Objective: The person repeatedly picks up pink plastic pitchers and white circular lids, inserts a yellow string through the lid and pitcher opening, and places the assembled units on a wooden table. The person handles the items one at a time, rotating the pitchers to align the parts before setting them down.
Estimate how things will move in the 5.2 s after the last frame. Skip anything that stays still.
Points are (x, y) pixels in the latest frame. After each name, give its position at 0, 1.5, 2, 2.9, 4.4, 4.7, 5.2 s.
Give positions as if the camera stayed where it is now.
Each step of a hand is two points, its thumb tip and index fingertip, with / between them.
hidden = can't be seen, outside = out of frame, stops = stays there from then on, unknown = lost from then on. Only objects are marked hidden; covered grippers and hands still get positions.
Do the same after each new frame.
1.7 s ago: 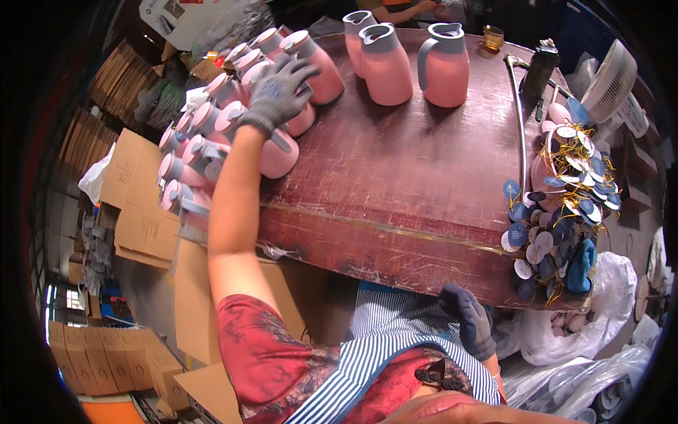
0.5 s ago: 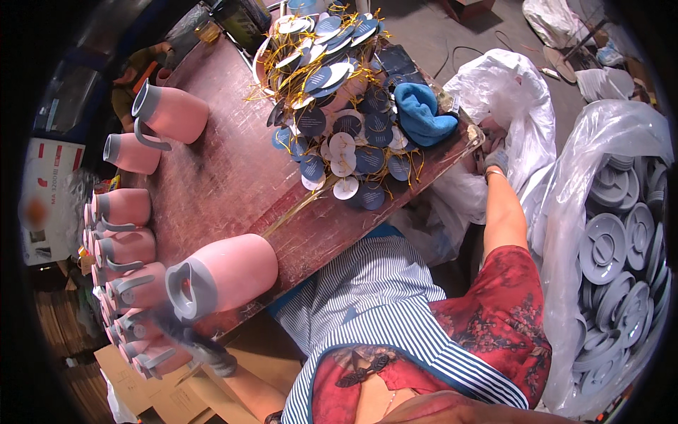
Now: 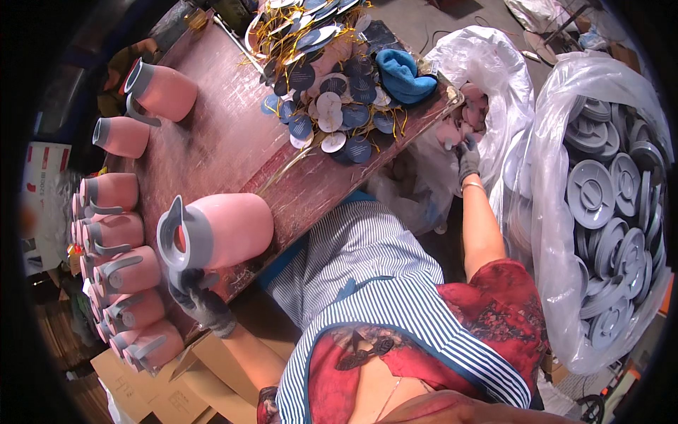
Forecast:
pink pitcher with grey handle: (217, 231) (314, 286) (313, 290) (303, 298) (301, 273) (313, 269) (301, 271)
pink pitcher lid with grey lever: hidden (296, 290) (282, 290) (281, 293) (243, 245) (259, 233) (248, 242)
round tag with yellow string: hidden hidden hidden hidden (305, 241) (300, 249) (285, 262)
left hand: (185, 280)/(182, 267) (271, 309)/(259, 278) (274, 298)/(259, 272) (278, 308)/(257, 284) (271, 296)/(261, 272) (282, 283)/(272, 265) (229, 291)/(240, 285)
right hand: (460, 139)/(463, 132) (333, 313)/(275, 295) (318, 316)/(271, 293) (309, 319)/(250, 283) (306, 242)/(297, 232) (302, 250)/(293, 237) (299, 245)/(290, 219)

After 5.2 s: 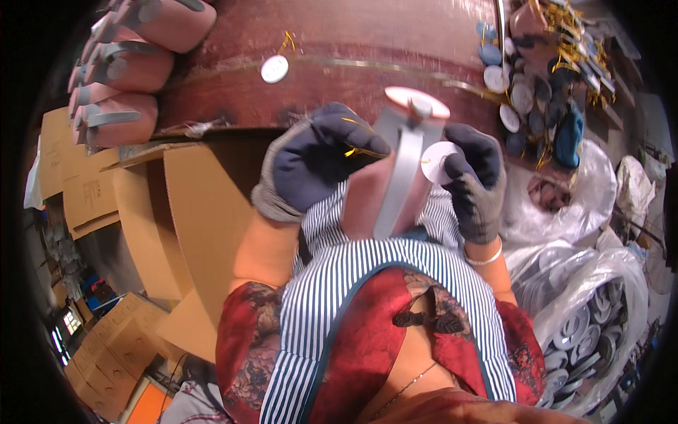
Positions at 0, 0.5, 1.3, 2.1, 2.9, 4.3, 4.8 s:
pink pitcher with grey handle: (392, 172) (387, 175) (390, 175) (391, 179) (317, 155) (338, 150) (369, 136)
pink pitcher lid with grey lever: (416, 104) (421, 78) hidden (443, 114) hidden hidden hidden
round tag with yellow string: (439, 162) (407, 148) (392, 126) hidden hidden hidden hidden
left hand: (326, 125)/(357, 133) (406, 154)/(422, 111) (371, 123)/(435, 101) (404, 138)/(423, 114) (284, 114)/(288, 103) (273, 128)/(271, 119) (271, 114)/(287, 108)
right hand: (452, 159)/(461, 129) (437, 143)/(446, 94) (432, 152)/(440, 138) (478, 177)/(487, 152) (528, 222)/(555, 219) (580, 305)/(588, 312) (579, 271)/(625, 237)

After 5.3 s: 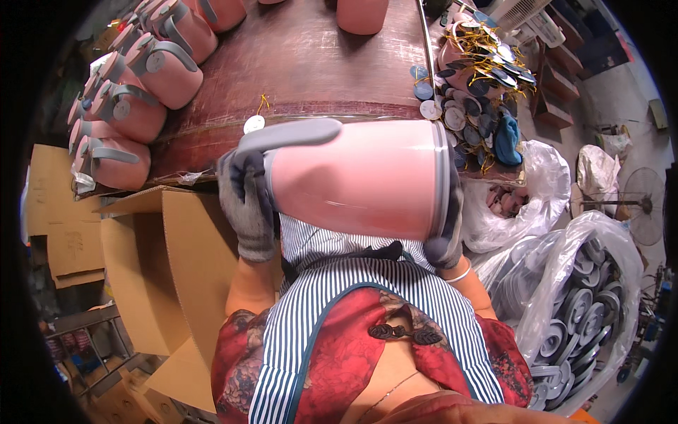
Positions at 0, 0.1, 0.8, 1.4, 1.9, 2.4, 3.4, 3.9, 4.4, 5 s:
pink pitcher with grey handle: (350, 177) (353, 169) (321, 172) (149, 132) stops
pink pitcher with grey handle: (362, 15) (362, 15) (362, 15) (362, 15) (362, 15) (369, 32) (395, 200) (358, 236) (341, 196) (346, 211)
pink pitcher lid with grey lever: hidden hidden (237, 154) (116, 117) stops
pink pitcher lid with grey lever: hidden hidden hidden hidden hidden hidden (446, 198) (413, 211) (415, 176) (398, 167)
round tag with yellow string: (254, 124) (254, 124) (254, 124) (268, 125) (417, 106) stops
grey round pitcher base: (441, 180) (451, 165) (386, 180) hidden hidden hidden hidden hidden hidden hidden
left hand: (248, 159)/(255, 148) (273, 176)/(265, 153) (290, 189)/(281, 158) (142, 119)/(140, 84) outside (299, 6)/outside (377, 208)/(362, 180) (358, 217)/(342, 195) (394, 216)/(383, 192) (392, 213)/(377, 189)
right hand: (412, 225)/(427, 157) (424, 187)/(418, 153) (350, 180)/(339, 164) (272, 165)/(269, 130) (392, 150)/(409, 119) (514, 197)/(518, 195) (479, 179)/(467, 147) (408, 227)/(406, 161) (401, 176)/(401, 140) (384, 156)/(368, 146)

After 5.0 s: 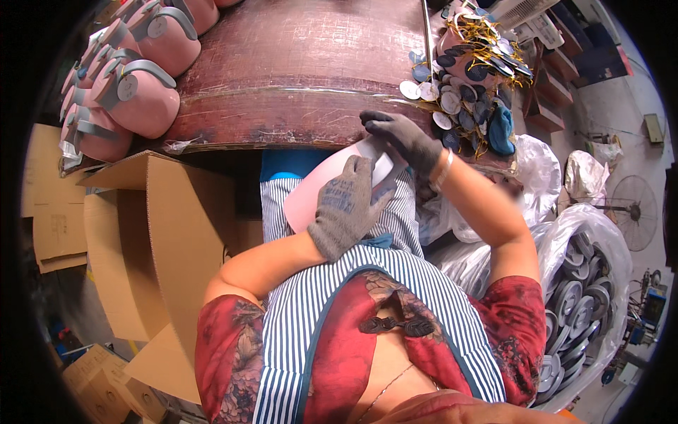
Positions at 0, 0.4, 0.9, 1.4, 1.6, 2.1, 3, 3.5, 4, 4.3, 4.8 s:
pink pitcher with grey handle: (334, 185) (333, 173) (337, 171) (338, 177) (337, 172) (340, 170) (332, 155) (323, 149) (335, 147) (327, 174) (339, 183)
pink pitcher lid with grey lever: (388, 143) (331, 105) (341, 103) (350, 107) (347, 104) (350, 103) (340, 82) (328, 89) (339, 88) (333, 101) (340, 108)
round tag with yellow string: (410, 90) (391, 101) (391, 163) (375, 155) (380, 149) (375, 154) (323, 147) (315, 131) (304, 107) hidden hidden
grey round pitcher base: hidden hidden hidden hidden hidden hidden hidden hidden hidden (558, 309) (554, 326)
left hand: (382, 186)/(367, 160) (311, 146)/(321, 138) (314, 173)/(319, 145) (339, 167)/(340, 150) (321, 150)/(328, 150) (342, 169)/(335, 135) (329, 118)/(342, 97) (340, 132)/(375, 59) (298, 101)/(302, 75) (302, 135)/(307, 107) (326, 124)/(338, 110)
right hand: (374, 131)/(358, 122) (377, 140)/(386, 109) (401, 153)/(400, 139) (374, 157)/(382, 137) (393, 150)/(394, 133) (382, 153)/(386, 135) (352, 123)/(368, 92) (343, 124)/(340, 89) (352, 147)/(356, 126) (317, 151)/(315, 124) (582, 286)/(598, 280)

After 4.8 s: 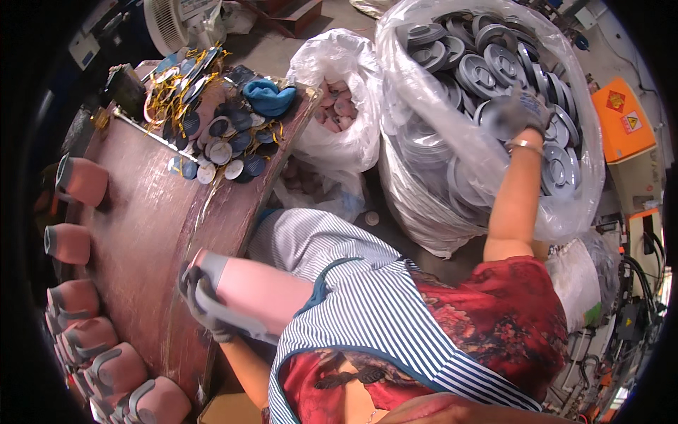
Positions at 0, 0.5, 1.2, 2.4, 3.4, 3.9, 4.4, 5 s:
pink pitcher with grey handle: (254, 295) (242, 319) (251, 300) (114, 348) stops
pink pitcher with grey handle: (82, 180) (82, 180) (82, 180) (82, 180) (120, 222) (189, 254) (187, 259) (221, 243)
pink pitcher lid with grey lever: (193, 270) hidden hidden (84, 361) (81, 357) stops
grey round pitcher base: (498, 117) (269, 211) (266, 245) hidden hidden hidden hidden hidden
left hand: (203, 286)/(195, 271) (198, 349)/(191, 346) (216, 350)/(217, 339) (103, 352)/(94, 332) (89, 223)/(82, 211) (147, 320)/(108, 321) (169, 319)/(157, 318) (208, 278)/(182, 279)
right hand: (465, 65)/(468, 41) (312, 230)/(298, 215) (295, 265)/(250, 234) (250, 220)/(243, 240) (345, 102)/(340, 100) (338, 107)/(346, 105) (328, 120)/(336, 102) (282, 176)/(266, 129)

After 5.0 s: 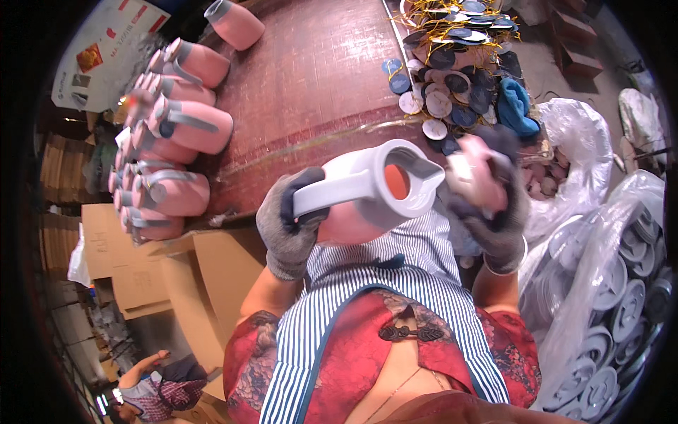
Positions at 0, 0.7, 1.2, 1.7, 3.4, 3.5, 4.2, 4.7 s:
pink pitcher with grey handle: (371, 193) (343, 240) (346, 229) (343, 243) (341, 214) (342, 214) (336, 215) (333, 213)
pink pitcher lid with grey lever: (475, 175) (369, 232) (369, 199) (359, 209) (316, 154) (317, 154) (319, 156) (312, 156)
round tag with yellow string: hidden hidden hidden hidden (349, 203) (348, 203) (345, 203) (361, 184)
left hand: (331, 204)/(308, 173) (314, 231)/(305, 210) (330, 229)/(316, 212) (324, 244)/(312, 223) (335, 217)/(319, 187) (335, 217)/(320, 189) (309, 203)/(309, 194) (265, 201)/(279, 185)
right hand: (468, 199)/(500, 153) (377, 264)/(335, 209) (366, 197)/(350, 170) (353, 228)/(338, 186) (341, 211)/(338, 187) (341, 210)/(338, 186) (347, 231)/(350, 181) (383, 180)/(379, 162)

